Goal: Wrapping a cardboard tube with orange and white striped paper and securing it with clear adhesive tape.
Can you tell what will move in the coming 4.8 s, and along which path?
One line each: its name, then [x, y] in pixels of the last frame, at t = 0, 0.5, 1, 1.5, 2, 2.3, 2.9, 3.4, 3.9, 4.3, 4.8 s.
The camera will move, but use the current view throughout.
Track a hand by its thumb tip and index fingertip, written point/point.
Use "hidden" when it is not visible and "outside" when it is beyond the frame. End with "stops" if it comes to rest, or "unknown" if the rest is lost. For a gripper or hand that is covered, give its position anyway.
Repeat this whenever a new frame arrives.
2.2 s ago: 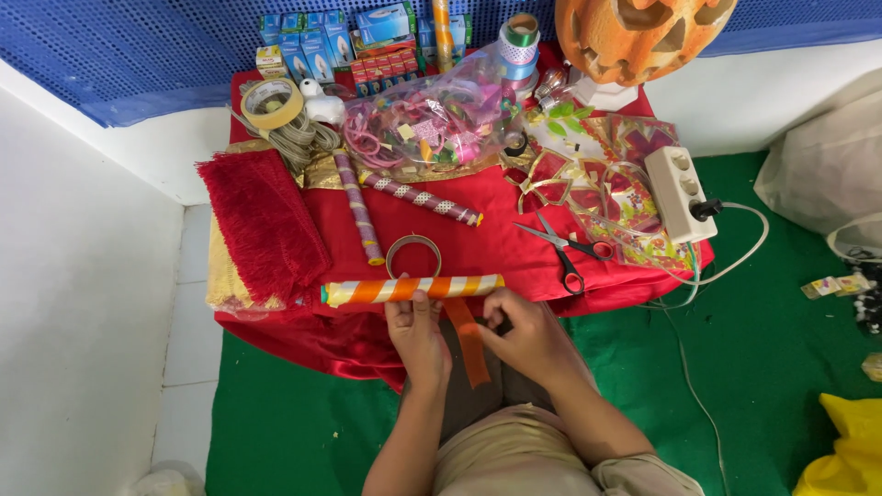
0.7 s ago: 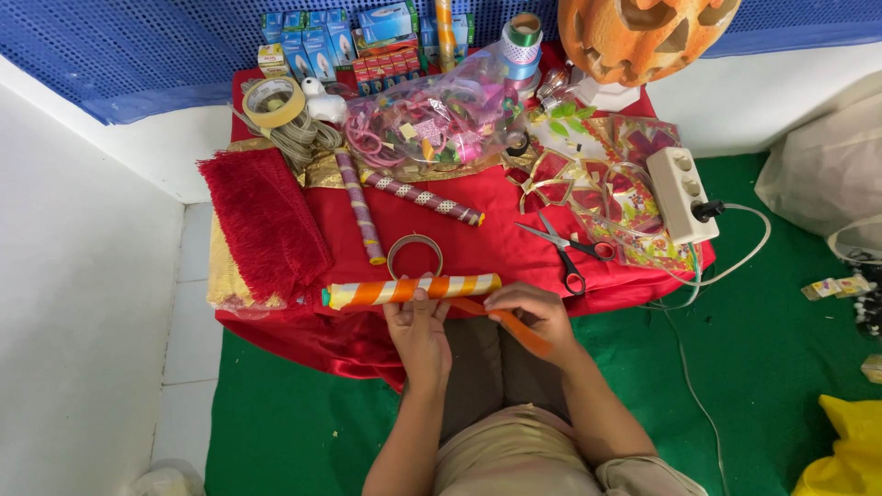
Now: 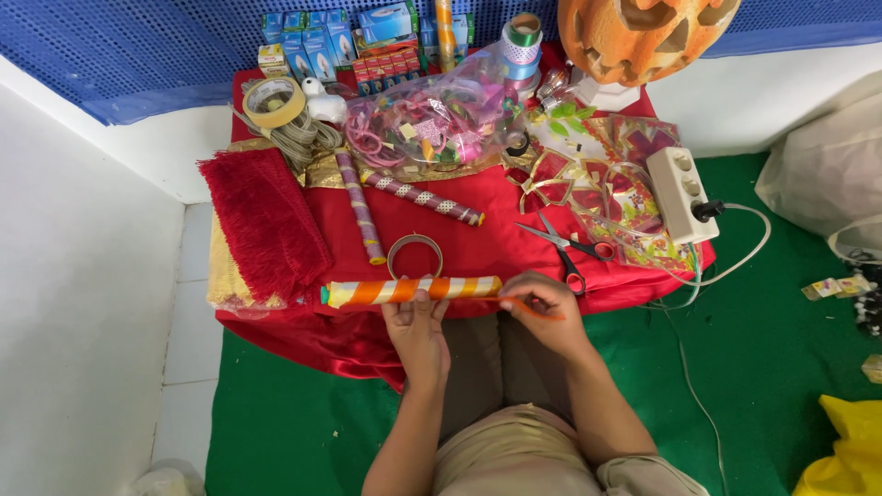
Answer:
orange and white striped tube: [411, 289] [412, 290] [416, 292] [429, 295] [435, 295] [436, 298] [431, 298] [425, 299] [426, 302] [425, 306] [419, 296]
left hand: [420, 290]/[402, 280] [417, 291]/[405, 281] [425, 292]/[404, 278] [446, 298]/[424, 284] [456, 299]/[434, 282] [456, 303]/[437, 281] [446, 306]/[441, 279] [443, 306]/[435, 276] [439, 310]/[435, 277] [436, 315]/[442, 284] [475, 308]/[447, 281]
right hand: [500, 300]/[503, 300] [486, 314]/[492, 321] [509, 303]/[509, 299] [516, 282]/[518, 278] [509, 282]/[512, 276] [511, 283]/[516, 278] [503, 283]/[501, 284] [510, 285]/[511, 283] [501, 292]/[502, 291] [497, 297]/[495, 294] [503, 291]/[505, 286]

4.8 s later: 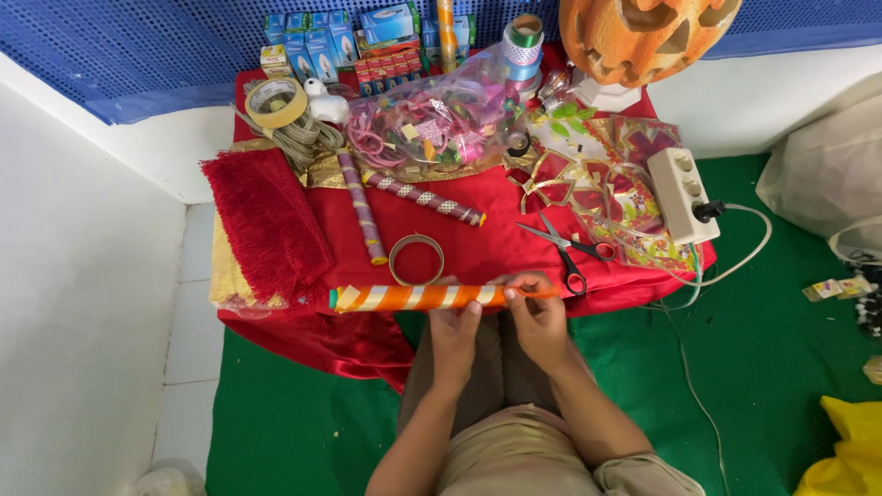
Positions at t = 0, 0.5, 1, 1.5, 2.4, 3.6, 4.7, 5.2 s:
orange and white striped tube: [420, 296] [419, 301] [424, 297] [424, 299] [418, 304] [413, 319] [409, 302] [409, 305]
left hand: [477, 308]/[448, 280] [492, 305]/[475, 290] [499, 303]/[482, 288] [494, 308]/[479, 287] [488, 313]/[469, 293] [468, 324]/[465, 316] [477, 311]/[470, 302] [481, 312]/[476, 295]
right hand: [504, 291]/[506, 286] [505, 298]/[509, 302] [514, 295]/[518, 297] [518, 293]/[520, 293] [508, 293]/[506, 293] [497, 300]/[492, 299] [486, 304]/[498, 302] [497, 300]/[501, 295]

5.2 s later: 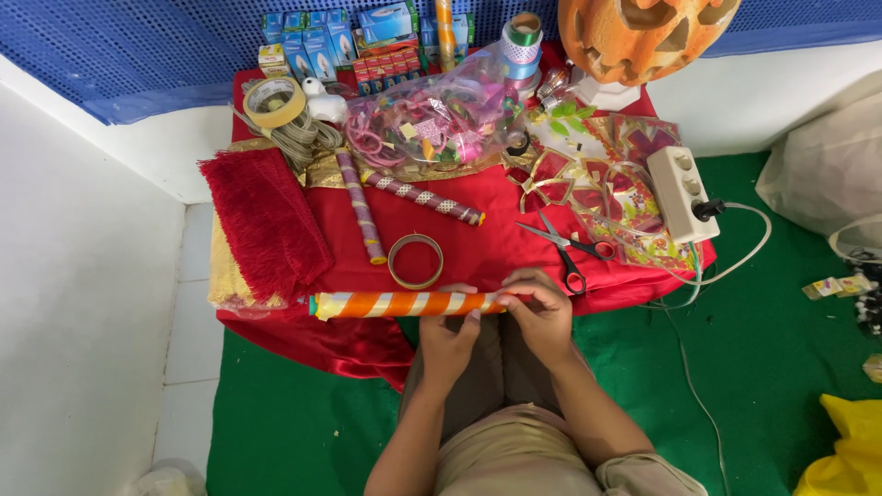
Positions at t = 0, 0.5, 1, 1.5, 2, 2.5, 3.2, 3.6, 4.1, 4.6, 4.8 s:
orange and white striped tube: [408, 304] [408, 313] [405, 316] [402, 312] [413, 255] [409, 258] [404, 260] [394, 270] [330, 278] [308, 291] [313, 295]
left hand: [480, 311]/[475, 294] [482, 321]/[480, 304] [482, 330]/[481, 314] [477, 331]/[477, 313] [495, 320]/[486, 286] [488, 314]/[478, 303] [475, 313]/[472, 296] [474, 312]/[468, 296] [421, 290]/[418, 281] [404, 291]/[392, 282] [412, 289]/[400, 281]
right hand: [496, 299]/[500, 294] [499, 298]/[502, 297] [499, 306]/[489, 314] [496, 313]/[491, 325] [493, 302]/[486, 309] [491, 299]/[480, 305] [481, 296]/[471, 308] [479, 300]/[465, 302] [481, 294]/[472, 288] [494, 281]/[487, 274] [470, 288]/[466, 279]

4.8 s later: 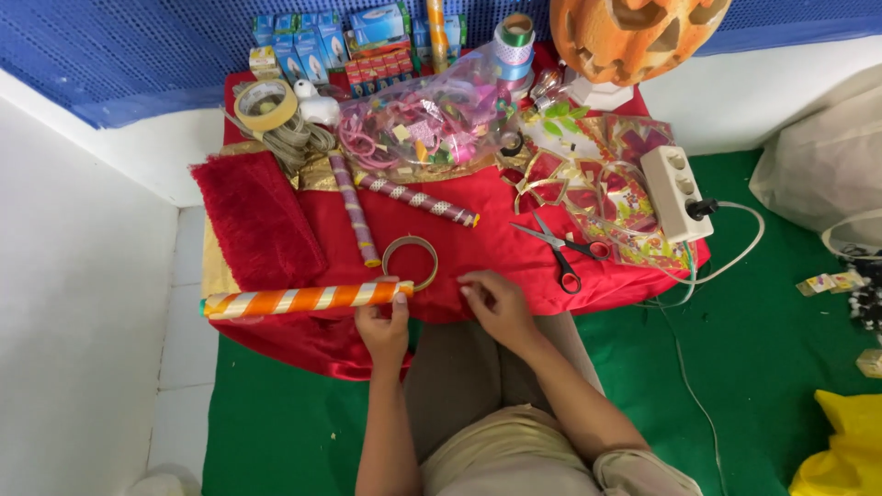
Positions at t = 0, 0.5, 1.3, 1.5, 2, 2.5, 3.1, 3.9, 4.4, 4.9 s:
orange and white striped tube: [309, 299] [289, 303] [322, 288] [332, 305] [361, 300] [374, 262] [384, 248] [373, 240] [381, 229] [383, 220]
thin roll of tape: [409, 263] [418, 258] [462, 279] [455, 283] [464, 288] [466, 287] [469, 287] [469, 275] [474, 269] [474, 267]
black and red scissors: [558, 247] [558, 247] [558, 247] [558, 247] [558, 247] [558, 247] [558, 247] [562, 250] [556, 274] [539, 291]
left hand: [407, 292]/[396, 284] [388, 282]/[379, 271] [415, 271]/[410, 257] [423, 274]/[416, 257] [455, 265]/[449, 306] [459, 262]/[444, 271] [459, 272]/[445, 273] [453, 252]/[443, 256] [459, 247]/[449, 254] [459, 246]/[449, 251]
right hand: [465, 289]/[461, 280] [418, 288]/[412, 281] [506, 262]/[467, 272] [483, 264]/[447, 276] [465, 280]/[466, 267] [473, 275]/[473, 276] [524, 266]/[529, 243] [571, 281]/[590, 246] [572, 307]/[570, 281] [548, 326]/[537, 298]

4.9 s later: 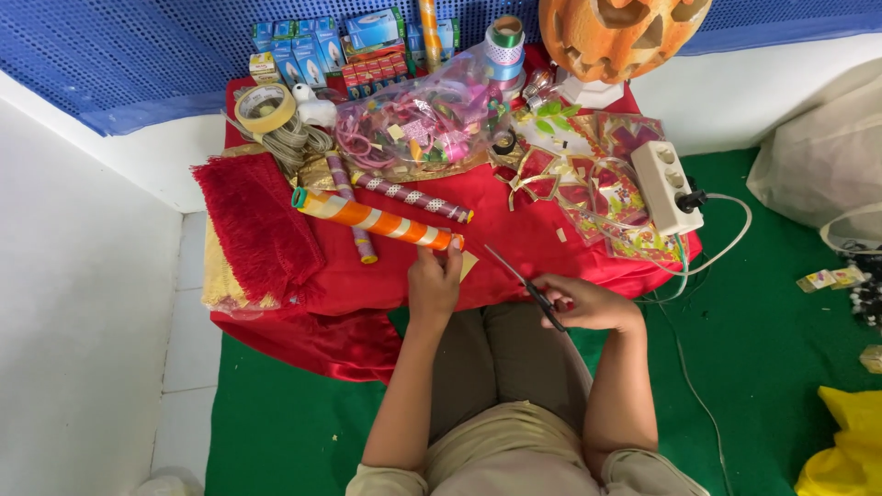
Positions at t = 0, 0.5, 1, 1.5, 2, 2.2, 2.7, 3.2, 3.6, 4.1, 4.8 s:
orange and white striped tube: [378, 220] [383, 218] [389, 219] [392, 218] [391, 218] [390, 218] [389, 219] [380, 238] [434, 268] [421, 286] [399, 245]
thin roll of tape: [466, 265] [468, 266] [471, 270] [472, 271] [472, 271] [472, 272] [472, 272] [462, 272] [453, 265] [439, 255] [438, 244]
black and red scissors: [532, 289] [516, 296] [516, 292] [519, 292] [519, 291] [519, 291] [521, 291] [526, 263] [548, 248] [535, 254] [510, 246]
small piece of tape: hidden hidden hidden hidden hidden hidden hidden [497, 222] [516, 215] [498, 225] [478, 219]
left hand: [452, 245]/[442, 250] [455, 246]/[445, 249] [462, 249]/[450, 252] [466, 253]/[450, 253] [464, 252]/[451, 254] [465, 252]/[451, 252] [463, 252]/[449, 253] [458, 259]/[443, 264] [473, 245]/[467, 235] [476, 249]/[462, 243] [470, 236]/[457, 225]
right hand: [541, 323]/[532, 296] [534, 328]/[518, 303] [533, 321]/[516, 295] [536, 317]/[516, 294] [537, 317]/[516, 294] [538, 316]/[517, 294] [538, 314]/[518, 295] [541, 294]/[533, 269] [561, 277]/[564, 253] [550, 281]/[558, 249] [527, 262]/[535, 248]

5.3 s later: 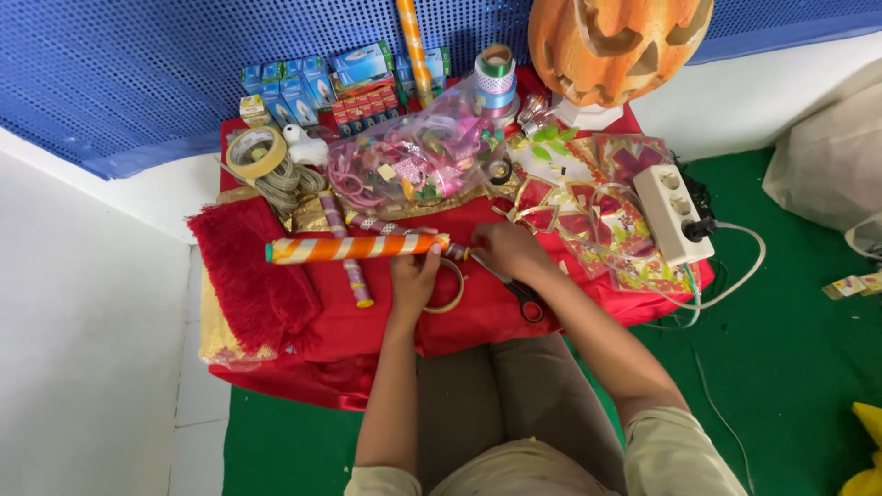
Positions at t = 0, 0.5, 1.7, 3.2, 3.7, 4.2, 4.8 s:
orange and white striped tube: [357, 248] [366, 215] [368, 188] [401, 189] [407, 187] [407, 188] [395, 199]
small piece of tape: hidden hidden [478, 247] [493, 210] [477, 212] [484, 210] [488, 207]
left hand: [440, 246]/[436, 237] [452, 215]/[451, 213] [445, 202]/[445, 216] [468, 225]/[469, 217] [463, 231]/[466, 226] stops
right hand: [479, 252]/[479, 245] [481, 246]/[476, 241] [484, 254]/[483, 247] [492, 211]/[491, 207] [484, 212]/[483, 208] [485, 215]/[489, 204] [492, 207]/[491, 208]

